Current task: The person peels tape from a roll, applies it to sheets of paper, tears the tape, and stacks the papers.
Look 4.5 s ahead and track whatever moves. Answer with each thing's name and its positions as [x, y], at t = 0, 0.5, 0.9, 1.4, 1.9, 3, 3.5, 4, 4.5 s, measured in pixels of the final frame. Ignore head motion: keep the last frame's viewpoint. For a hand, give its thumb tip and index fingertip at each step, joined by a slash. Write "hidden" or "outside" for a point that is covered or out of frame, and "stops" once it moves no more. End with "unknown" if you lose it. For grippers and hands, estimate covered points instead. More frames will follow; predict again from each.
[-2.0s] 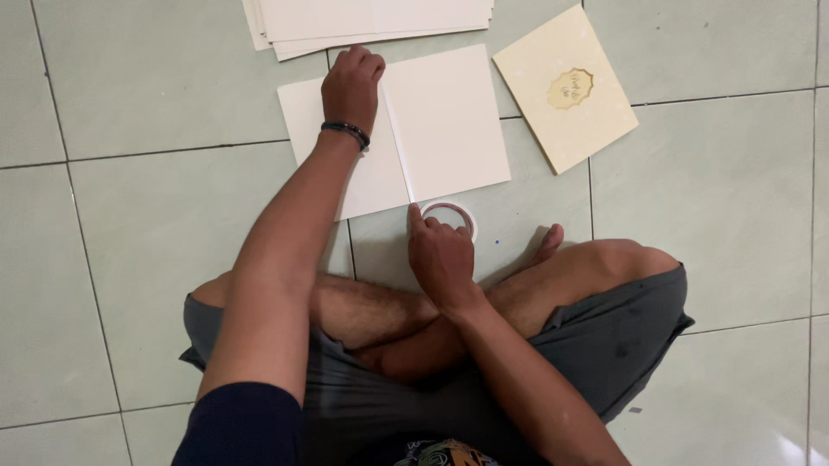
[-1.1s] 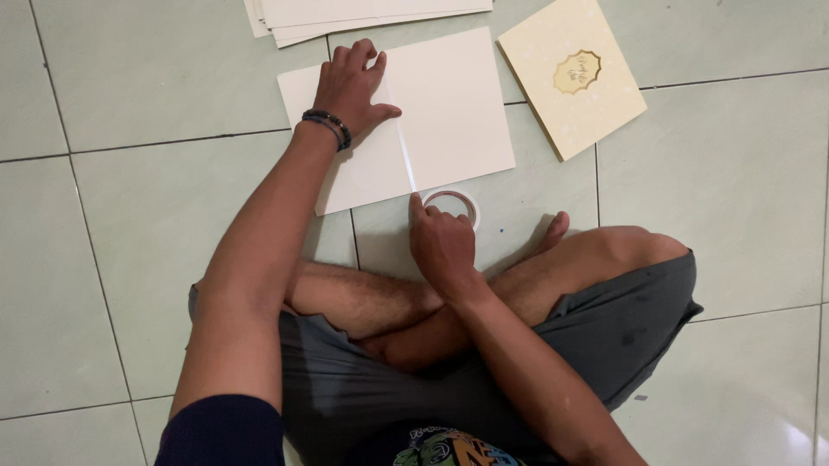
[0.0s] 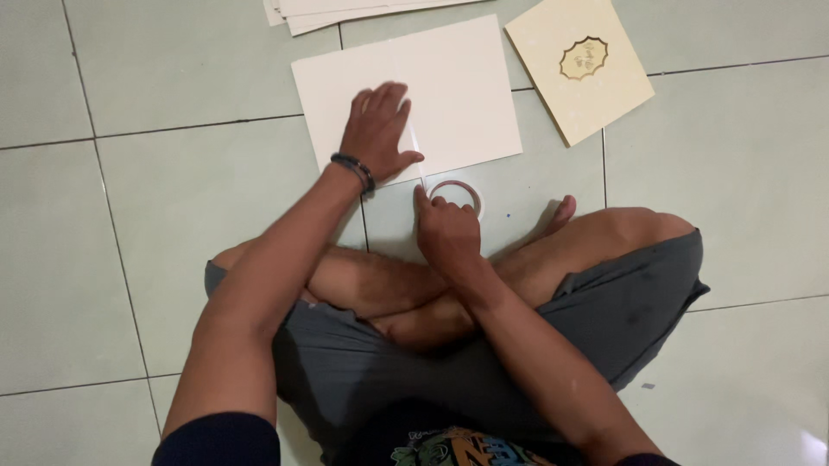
white tape roll: [455, 202] [456, 206] [449, 206] [432, 220] [438, 218] [432, 216] [432, 214] [423, 169] [424, 169]
white paper sheet: [409, 104] [409, 104] [409, 104] [409, 104] [409, 109] outside outside [385, 7] [385, 7]
left hand: [421, 159]/[407, 102] [429, 175]/[408, 113] [428, 175]/[408, 113] [427, 176]/[407, 117] [416, 182]/[415, 151] [347, 23]/outside [366, 18]/[363, 5] [406, 143]/[410, 139] [411, 151]/[416, 144]
right hand: [434, 216]/[424, 189] [429, 224]/[422, 200] [424, 220]/[414, 195] [403, 242]/[396, 218] [410, 242]/[407, 239] [410, 231]/[399, 229] [404, 230]/[393, 217] [420, 186]/[430, 151] [420, 188]/[426, 146]

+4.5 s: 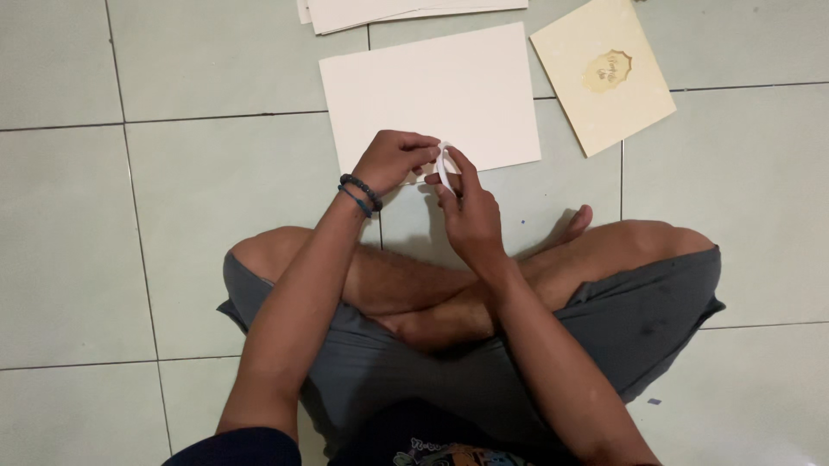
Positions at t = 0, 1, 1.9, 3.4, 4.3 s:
white tape roll: [447, 170] [478, 195] [476, 200] [477, 201] [477, 210]
left hand: [435, 152]/[439, 145] [411, 55]/[417, 59] [414, 49]/[418, 51] [434, 112]/[421, 63] [444, 178]/[427, 94]
right hand: [443, 188]/[452, 147] [457, 197]/[449, 176] [453, 209]/[446, 179] [460, 215]/[446, 182] [458, 223]/[449, 219]

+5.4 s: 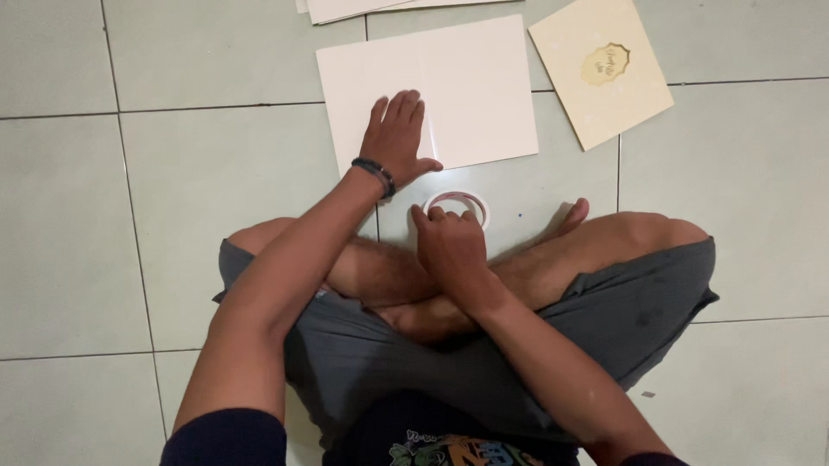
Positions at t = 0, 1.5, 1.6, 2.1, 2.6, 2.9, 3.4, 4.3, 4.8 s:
white tape roll: [457, 215] [452, 201] [451, 200] [440, 157] [447, 133] [449, 135] [448, 145] [450, 154] [476, 184]
white paper sheet: [427, 100] outside outside outside stops
left hand: [440, 169]/[421, 106] outside outside [418, 91]/[424, 83] [427, 112]/[435, 108] [427, 114]/[431, 110] [365, 84]/[353, 112] [426, 95]/[427, 93] [411, 37]/[417, 42]
right hand: [427, 229]/[416, 211] [422, 216]/[410, 197] [420, 217]/[410, 197] [448, 179]/[442, 133] [448, 159]/[454, 114] [447, 158]/[451, 116] [447, 165]/[448, 124] [453, 163]/[454, 132] [452, 191]/[445, 165]

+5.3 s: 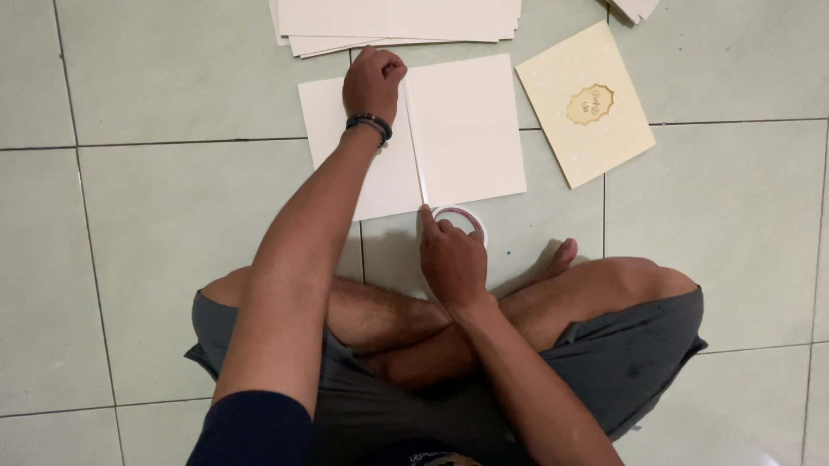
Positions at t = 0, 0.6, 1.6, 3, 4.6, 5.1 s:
white tape roll: [457, 229] [458, 229] [460, 230] [451, 244] [426, 247] [425, 235]
left hand: [393, 72]/[402, 76] [393, 73]/[397, 81] [416, 144]/[403, 92] [428, 206]/[412, 136] outside [404, 73]/[407, 55]
right hand: [437, 235]/[427, 207] [437, 238]/[427, 208] [441, 239]/[426, 210] [434, 249]/[425, 239] [398, 265]/[385, 252] [406, 248]/[408, 205]

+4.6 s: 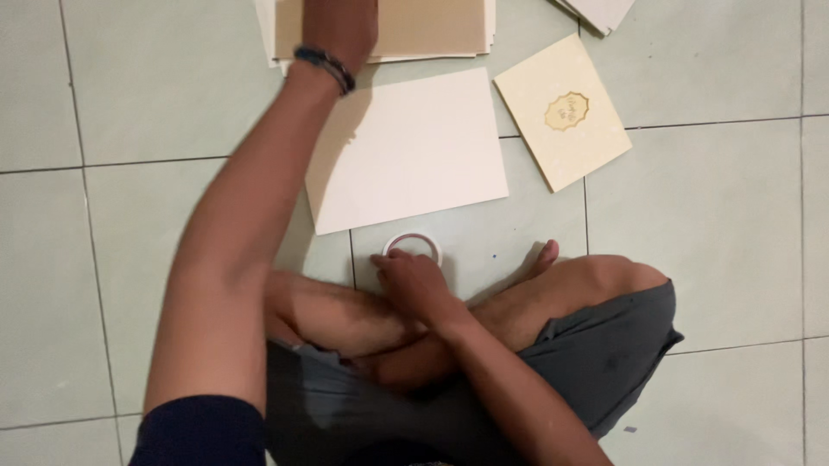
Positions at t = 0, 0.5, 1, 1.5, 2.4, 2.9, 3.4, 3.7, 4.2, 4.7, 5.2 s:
white tape roll: [412, 255] [409, 243] [412, 198] [410, 202] [443, 236] [443, 240] stops
left hand: [363, 13]/[381, 15] [387, 92]/[389, 76] [394, 175]/[400, 174] [393, 180]/[394, 171] [373, 93]/[381, 97] [379, 92]/[384, 96] [378, 93]/[382, 96] [376, 95]/[382, 100] [401, 152]/[384, 96] [401, 154]/[391, 113] [407, 203]/[392, 134]
right hand: [385, 273]/[373, 261] [391, 256]/[392, 215] [409, 222]/[408, 191] [409, 222]/[407, 192] [422, 243]/[413, 221] [422, 249]/[414, 223] stops

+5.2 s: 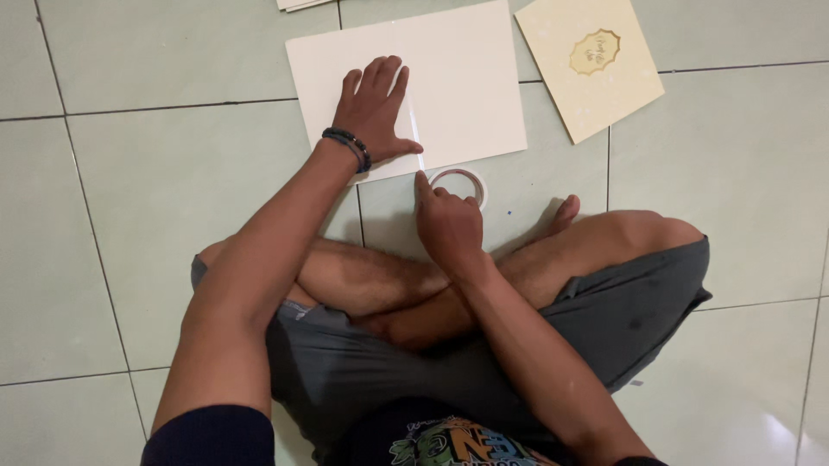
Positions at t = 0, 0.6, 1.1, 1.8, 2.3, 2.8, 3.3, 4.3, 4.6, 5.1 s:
white tape roll: [456, 193] [458, 202] [455, 195] [435, 219] [430, 210] [424, 211] [421, 191] [435, 143] [438, 163] [457, 185]
white paper sheet: [409, 92] [409, 92] [409, 92] [409, 92] outside outside outside stops
left hand: [418, 150]/[402, 72] [425, 167]/[405, 91] [425, 167]/[405, 91] [424, 184]/[420, 116] outside/[363, 14] unknown
right hand: [436, 204]/[422, 176] [439, 213]/[427, 198] [430, 210]/[418, 186] [413, 245]/[401, 232] [409, 236]/[401, 234] [401, 236]/[388, 228] [402, 212]/[392, 168] [429, 163]/[437, 118] [434, 164]/[435, 136] [435, 190]/[427, 163]

